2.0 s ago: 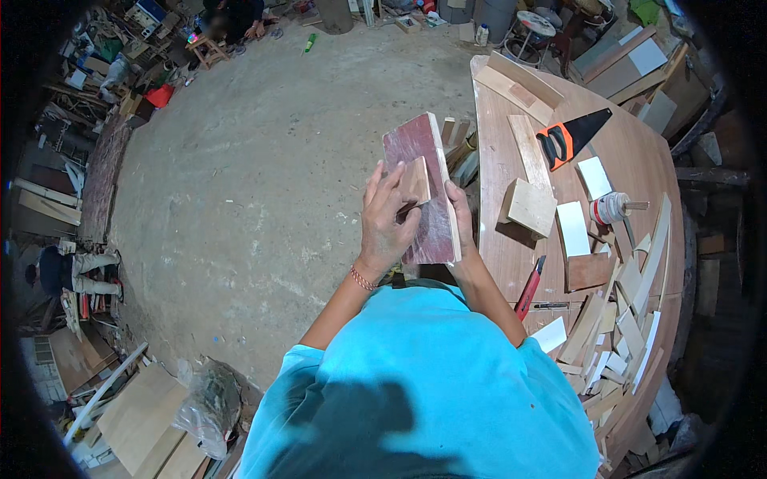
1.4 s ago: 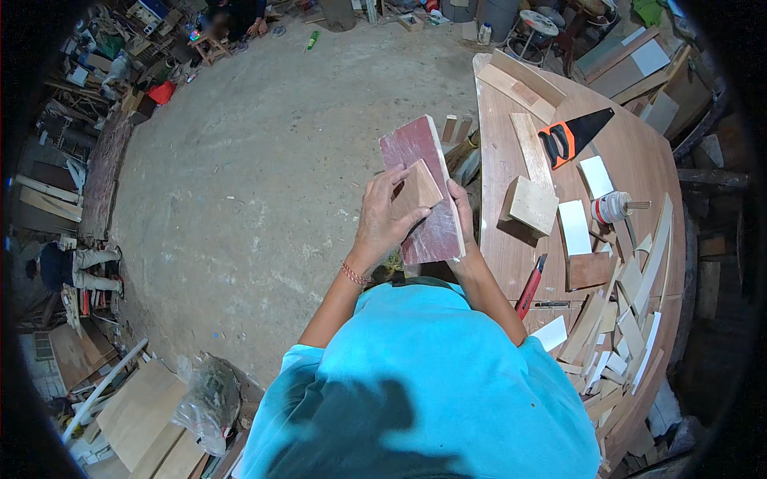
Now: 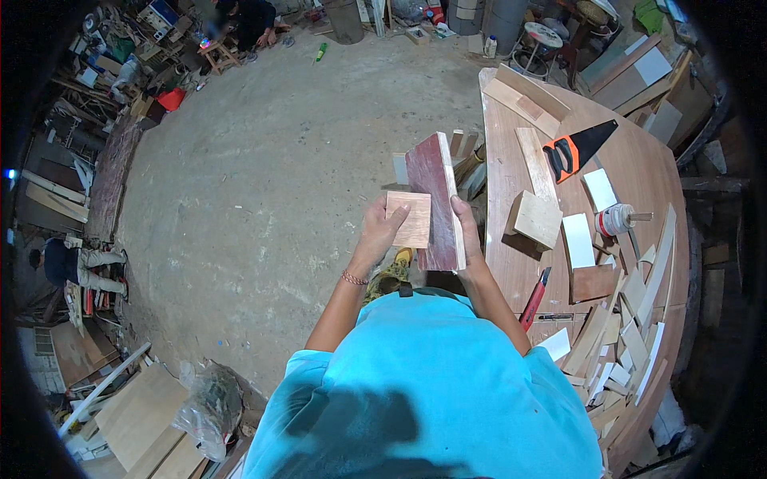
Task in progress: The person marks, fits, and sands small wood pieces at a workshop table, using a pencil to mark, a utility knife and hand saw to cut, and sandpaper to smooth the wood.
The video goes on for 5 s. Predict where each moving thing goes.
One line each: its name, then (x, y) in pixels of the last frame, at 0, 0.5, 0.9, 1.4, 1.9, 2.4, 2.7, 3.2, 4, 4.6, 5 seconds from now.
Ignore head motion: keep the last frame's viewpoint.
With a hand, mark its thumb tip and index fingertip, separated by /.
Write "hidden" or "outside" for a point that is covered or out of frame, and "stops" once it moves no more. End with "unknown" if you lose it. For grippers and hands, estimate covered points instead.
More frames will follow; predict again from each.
wooden sanding board with maroon sandpaper: (437, 201) (447, 190) (429, 213) (459, 193) (464, 191) (455, 196) (440, 215) (466, 189) (461, 201) (445, 214) (463, 190)
small square plywood piece: (407, 219) (418, 232) (402, 224) (431, 236) (433, 238) (430, 236) (410, 226) (431, 236) (431, 225) (416, 221) (433, 238)
left hand: (408, 206)/(408, 203) (420, 214)/(418, 210) (405, 208)/(406, 209) (438, 219)/(436, 217) (437, 223)/(438, 222) (432, 222)/(428, 215) (418, 218)/(419, 215) (432, 217)/(431, 211) (432, 211)/(430, 205) (419, 204)/(421, 201) (434, 221)/(432, 217)
right hand: (455, 196)/(429, 193) (442, 194)/(457, 171) (429, 226)/(443, 193) (459, 194)/(469, 175) (461, 194)/(473, 174) (449, 206)/(469, 179) (436, 232)/(454, 201) (465, 186)/(471, 172) (468, 200)/(464, 184) (446, 222)/(455, 194) (457, 198)/(472, 174)

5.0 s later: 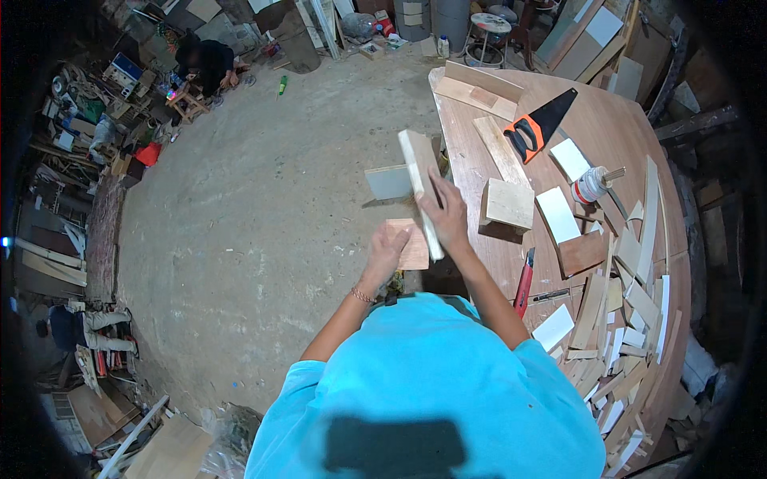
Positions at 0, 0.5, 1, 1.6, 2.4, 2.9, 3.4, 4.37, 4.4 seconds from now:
wooden sanding board with maroon sandpaper: (423, 192) (415, 194) (442, 187) (441, 194) (447, 197) (439, 201) (428, 210) stops
small square plywood piece: (406, 244) (401, 236) (421, 238) (414, 225) (424, 236) (417, 224) (404, 221) (418, 219) (418, 213)
left hand: (403, 228)/(402, 224) (400, 222)/(400, 218) (418, 217)/(418, 232) (417, 211)/(409, 225) (428, 218)/(421, 224) (417, 212)/(410, 220) (412, 207)/(406, 210) (417, 210)/(429, 216) (417, 211)/(430, 216)
right hand: (418, 201)/(430, 175) (411, 206)/(425, 175) (455, 184)/(434, 182) (464, 189)/(436, 188) (465, 192)/(441, 192) (449, 199)/(435, 193) (428, 219)/(441, 193) stops

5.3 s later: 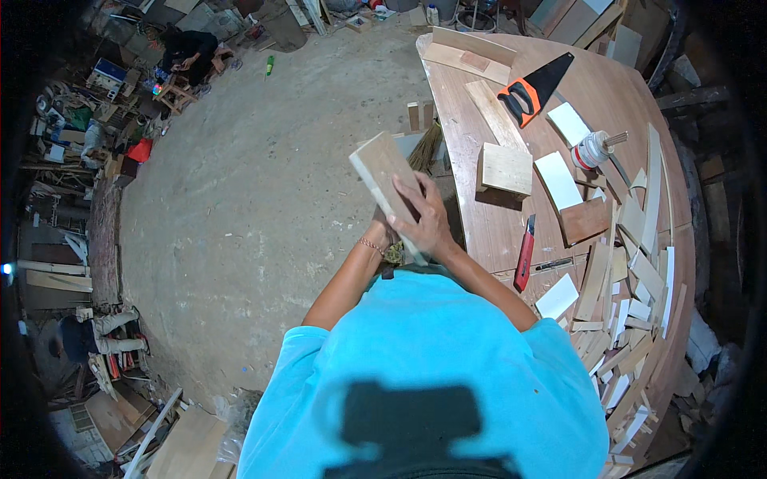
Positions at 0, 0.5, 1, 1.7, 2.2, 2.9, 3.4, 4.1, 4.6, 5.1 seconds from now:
wooden sanding board with maroon sandpaper: (391, 189) (388, 186) (407, 172) (431, 162) (439, 158) (424, 164) (407, 188) (416, 168) (421, 194) (423, 179)
small square plywood piece: hidden hidden (396, 206) (386, 183) (409, 189) (402, 195) (373, 186) (398, 202) (374, 189) (403, 206)
left hand: (400, 179)/(416, 182) (395, 197)/(407, 207) (386, 189)/(390, 200) (373, 171)/(383, 172) (405, 183)/(401, 177) (398, 186)/(398, 183) (380, 181)/(385, 179) (393, 191)/(395, 191) (360, 184)/(359, 182) (402, 211)/(404, 198)
right hand: (392, 221)/(399, 178) (390, 216)/(397, 177) (408, 195)/(413, 159) (431, 159)/(433, 141) (451, 153)/(438, 142) (426, 162)/(428, 141) (408, 185)/(410, 163) (415, 160)/(413, 148) (429, 186)/(412, 189) (427, 174)/(419, 158)

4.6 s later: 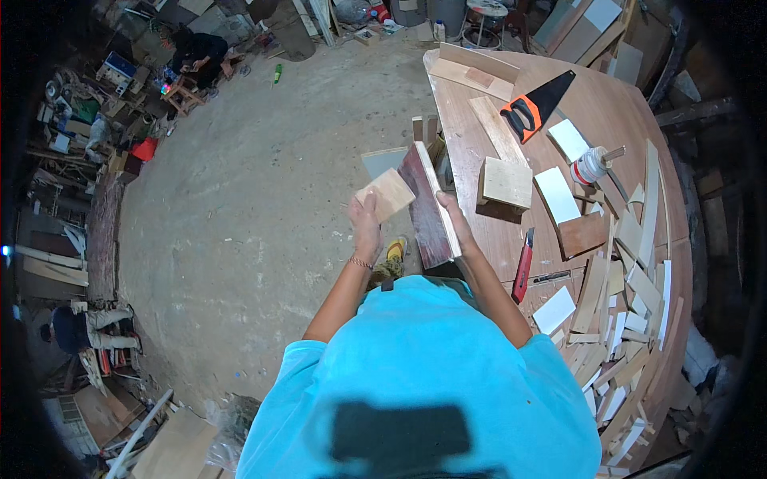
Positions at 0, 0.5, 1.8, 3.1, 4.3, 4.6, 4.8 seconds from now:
wooden sanding board with maroon sandpaper: (430, 205) (435, 189) (416, 186) (445, 184) (515, 255) (513, 264) (513, 264)
small square plywood piece: (386, 196) (412, 215) (404, 215) (401, 208) (490, 242) stops
left hand: (372, 189)/(372, 188) (411, 219)/(414, 207) (403, 217)/(404, 199) (406, 210)/(412, 194) (493, 241)/(496, 235) (497, 241)/(497, 238) (499, 238)/(497, 235)
right hand: (438, 196)/(421, 199) (438, 183)/(431, 169) (416, 209)/(422, 175) (439, 193)/(451, 169) (481, 265)/(509, 251) (514, 270)/(532, 263) (518, 270)/(530, 263)

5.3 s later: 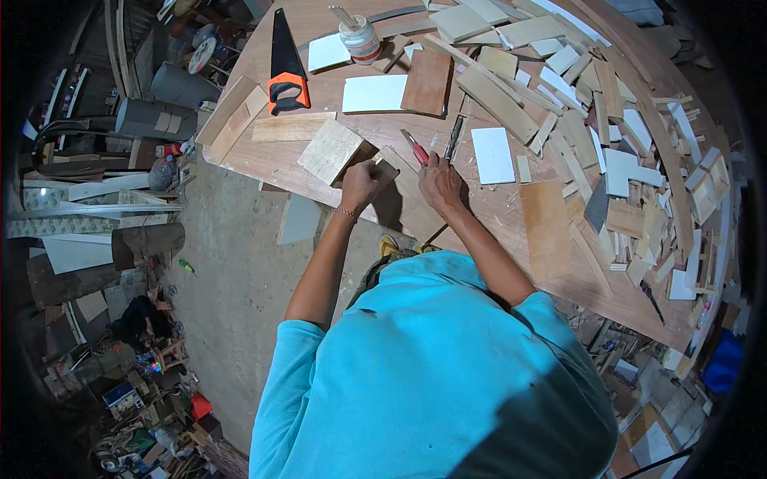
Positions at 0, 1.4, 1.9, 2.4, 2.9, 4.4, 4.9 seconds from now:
small square plywood piece: (380, 178) (386, 192) stops
red utility knife: (421, 154) (405, 185) stops
right hand: (429, 167)/(434, 160) (413, 194)/(417, 196) (411, 197)/(416, 196) (418, 198)/(421, 197) (408, 191)/(414, 194) stops

